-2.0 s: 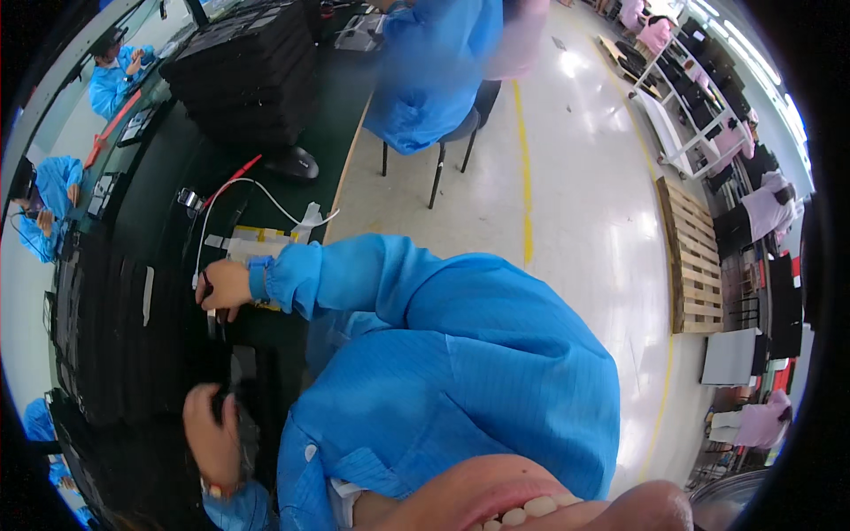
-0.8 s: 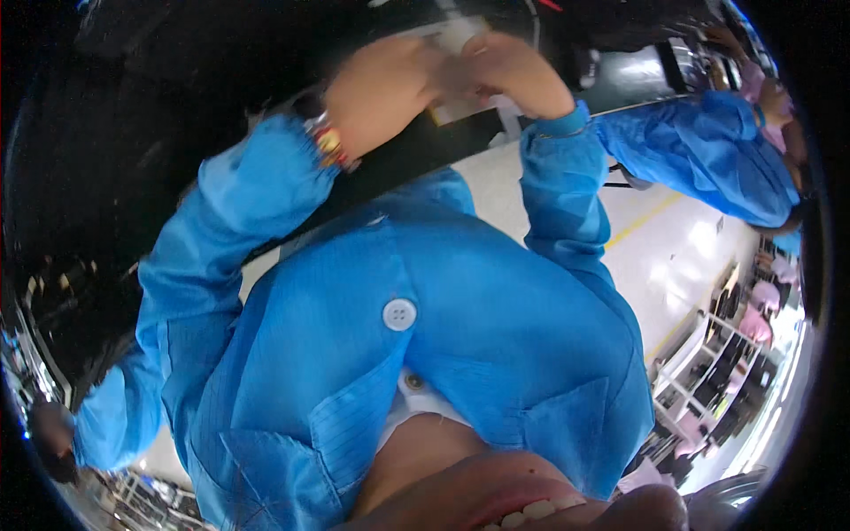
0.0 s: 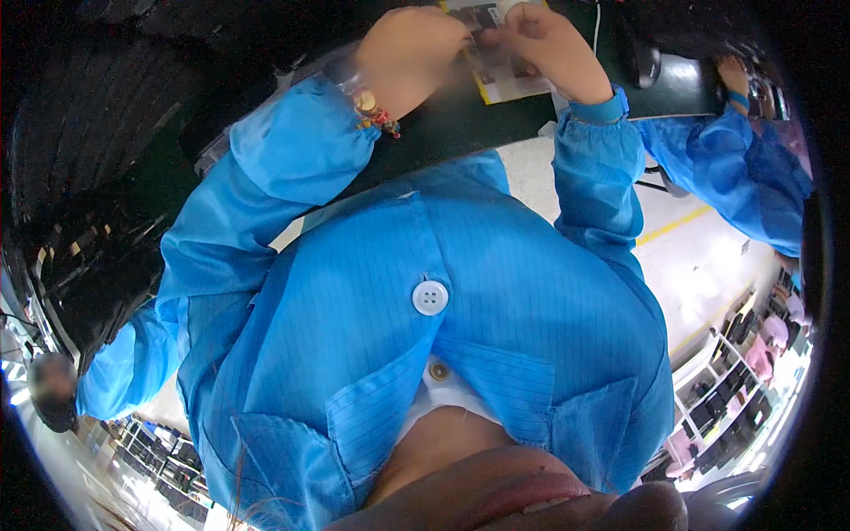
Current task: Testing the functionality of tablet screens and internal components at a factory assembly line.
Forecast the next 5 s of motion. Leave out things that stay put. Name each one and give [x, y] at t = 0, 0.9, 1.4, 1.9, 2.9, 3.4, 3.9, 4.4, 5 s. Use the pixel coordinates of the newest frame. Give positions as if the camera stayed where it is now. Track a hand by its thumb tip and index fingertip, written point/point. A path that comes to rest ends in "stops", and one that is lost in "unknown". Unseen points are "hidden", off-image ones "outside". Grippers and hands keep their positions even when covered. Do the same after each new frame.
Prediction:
left hand: [461, 43]/[459, 35] [469, 53]/[464, 44] [454, 55]/[449, 47] [456, 56]/[450, 49] [457, 54]/[452, 47] [458, 54]/[454, 48] [454, 53]/[450, 47] [451, 54]/[446, 48] [448, 57]/[444, 52]
right hand: [491, 35]/[517, 38] [486, 43]/[506, 38] [486, 31]/[493, 27] [483, 36]/[487, 29] [480, 44]/[487, 37] [479, 44]/[487, 36] [477, 46]/[484, 36] [474, 49]/[481, 37] [473, 53]/[480, 41]

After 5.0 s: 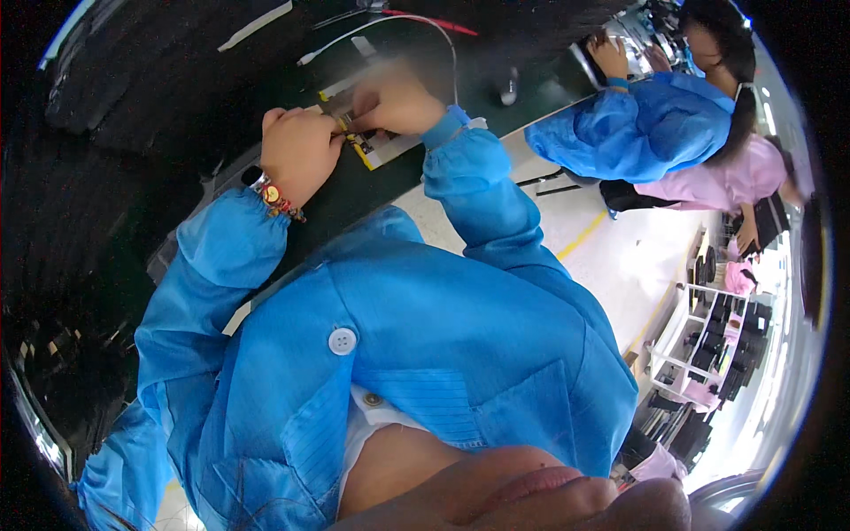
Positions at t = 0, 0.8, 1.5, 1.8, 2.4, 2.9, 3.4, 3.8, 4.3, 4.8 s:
tablet screen panel: [232, 186] [280, 192] [280, 192] [292, 198] [235, 192] [234, 194] [237, 193] [237, 195] [239, 198] [247, 209]
left hand: [336, 138]/[333, 134] [284, 99]/[275, 81] [281, 132]/[275, 111] [335, 121]/[327, 111] [327, 121]/[320, 112] [330, 131]/[325, 121] [336, 130]/[330, 120] [338, 131]/[333, 119] [339, 131]/[335, 119] [220, 187]/[214, 149]
right hand: [356, 129]/[360, 116] [336, 117]/[337, 91] [330, 109]/[323, 105] [341, 108]/[336, 99] [366, 95]/[362, 89] [363, 96]/[359, 92] [366, 96]/[363, 92] [365, 96]/[363, 91] [369, 135]/[364, 120] [384, 119]/[371, 108]

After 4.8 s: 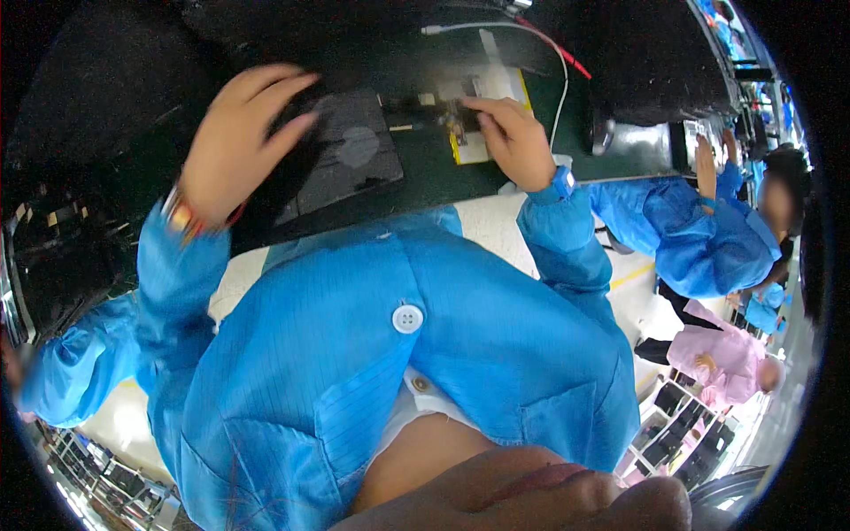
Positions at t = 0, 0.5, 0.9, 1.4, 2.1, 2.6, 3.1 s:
tablet screen panel: [319, 153] [300, 158] [307, 160] [296, 128] [288, 139] [296, 130] [309, 113]
left hand: [298, 119]/[308, 78] [204, 187]/[185, 161] [179, 172]/[183, 142] [167, 111]/[198, 96] [162, 92]/[210, 75] [180, 71]/[230, 63] [205, 77]/[245, 67]
right hand: [483, 119]/[475, 103] [499, 82]/[486, 69] [503, 89]/[489, 70] [382, 126]/[400, 87] [271, 485]/[229, 467] [307, 205]/[304, 197] [194, 62]/[207, 50]

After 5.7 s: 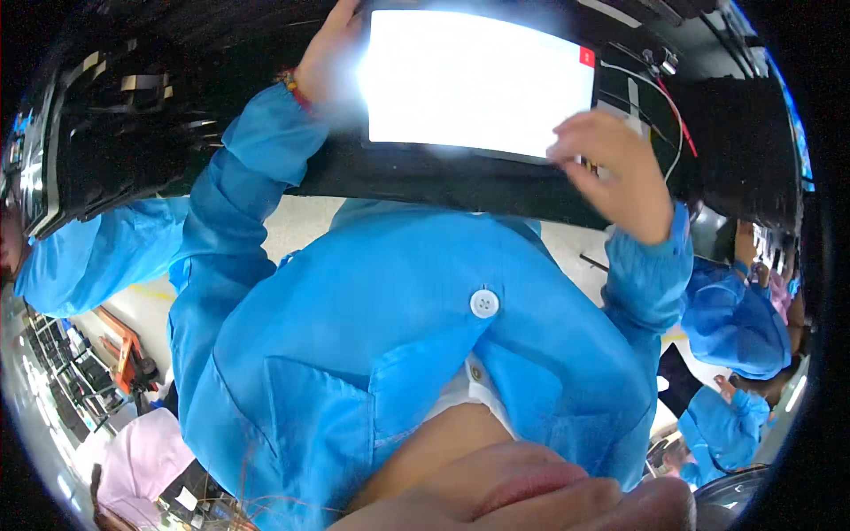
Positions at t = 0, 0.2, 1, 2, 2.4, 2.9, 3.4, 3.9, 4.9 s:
tablet screen panel: [481, 82] [491, 84] [471, 67] [438, 56] [442, 53] [443, 52] [436, 58] stops
left hand: [362, 9]/[397, 9] [384, 38]/[403, 19] [412, 18]/outside outside outside outside [351, 25]/outside outside outside
right hand: [577, 154]/[569, 138] [584, 162]/[579, 148] [684, 97]/[688, 106] [428, 170]/[408, 149] [389, 101]/[363, 77] [433, 101]/[416, 53] [567, 125]/[569, 108] [542, 147]/[542, 147] [586, 67]/[591, 49]

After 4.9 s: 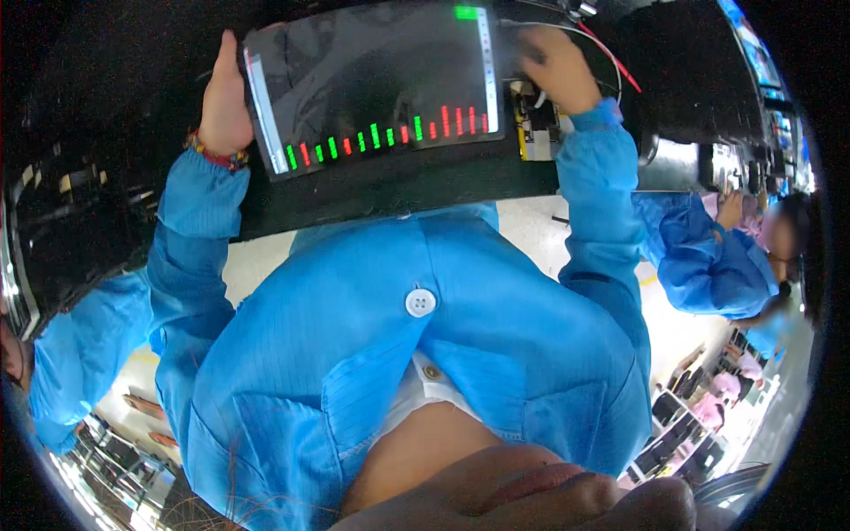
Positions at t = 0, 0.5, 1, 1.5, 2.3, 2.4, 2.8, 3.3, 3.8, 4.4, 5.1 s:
tablet screen panel: [375, 82] [356, 88] [346, 88] [357, 89] [373, 83] [372, 84] [361, 89] [353, 89] [341, 92] [336, 97] [375, 84]
left hand: [229, 39]/[283, 29] [209, 45]/[259, 35] [200, 47]/[247, 37] [209, 47]/[256, 35] [217, 47]/[269, 31] [220, 44]/[274, 32] [215, 46]/[270, 36] [211, 46]/[263, 34] [201, 50]/[245, 40] [193, 53]/[237, 43] [217, 42]/[279, 22]
right hand: [517, 53]/[519, 34] [506, 77]/[504, 61] [511, 78]/[509, 69] [605, 73]/[606, 59] [636, 114]/[640, 97] [629, 104]/[633, 86] [500, 82]/[492, 58] [489, 87]/[491, 59] [507, 57]/[511, 46] [496, 71]/[491, 72] [632, 103]/[639, 90]

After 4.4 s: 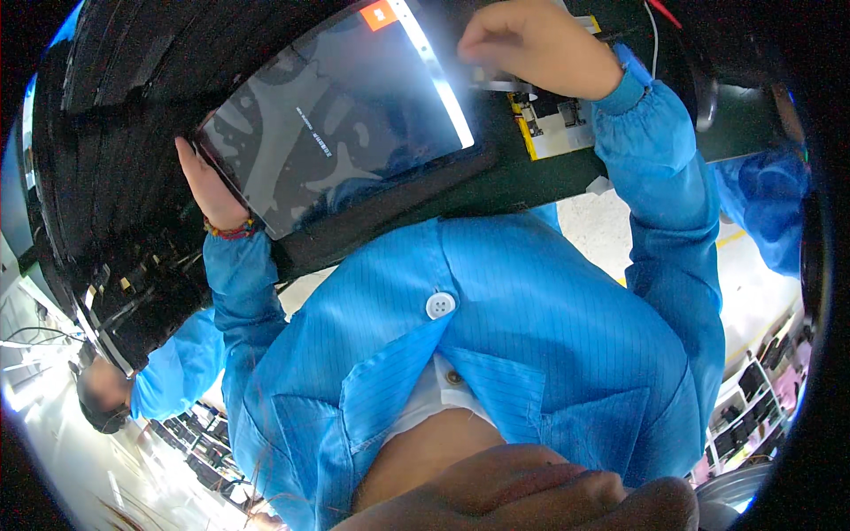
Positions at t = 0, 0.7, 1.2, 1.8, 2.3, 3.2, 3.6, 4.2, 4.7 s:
tablet screen panel: [337, 119] [355, 108] [356, 112] [358, 109] [354, 109] [350, 122] [350, 121] [345, 112] [345, 114]
left hand: [180, 142]/[218, 110] [191, 129]/[233, 88] [188, 124]/[237, 85] [193, 128]/[228, 97] [191, 130]/[231, 97] [189, 118]/[228, 89] stops
right hand: [474, 55]/[473, 56] [681, 46]/[686, 26] [691, 61]/[699, 46] [527, 143]/[517, 106] [503, 59]/[482, 31] [507, 5]/outside [442, 160]/[437, 157] outside [448, 170]/[431, 166]

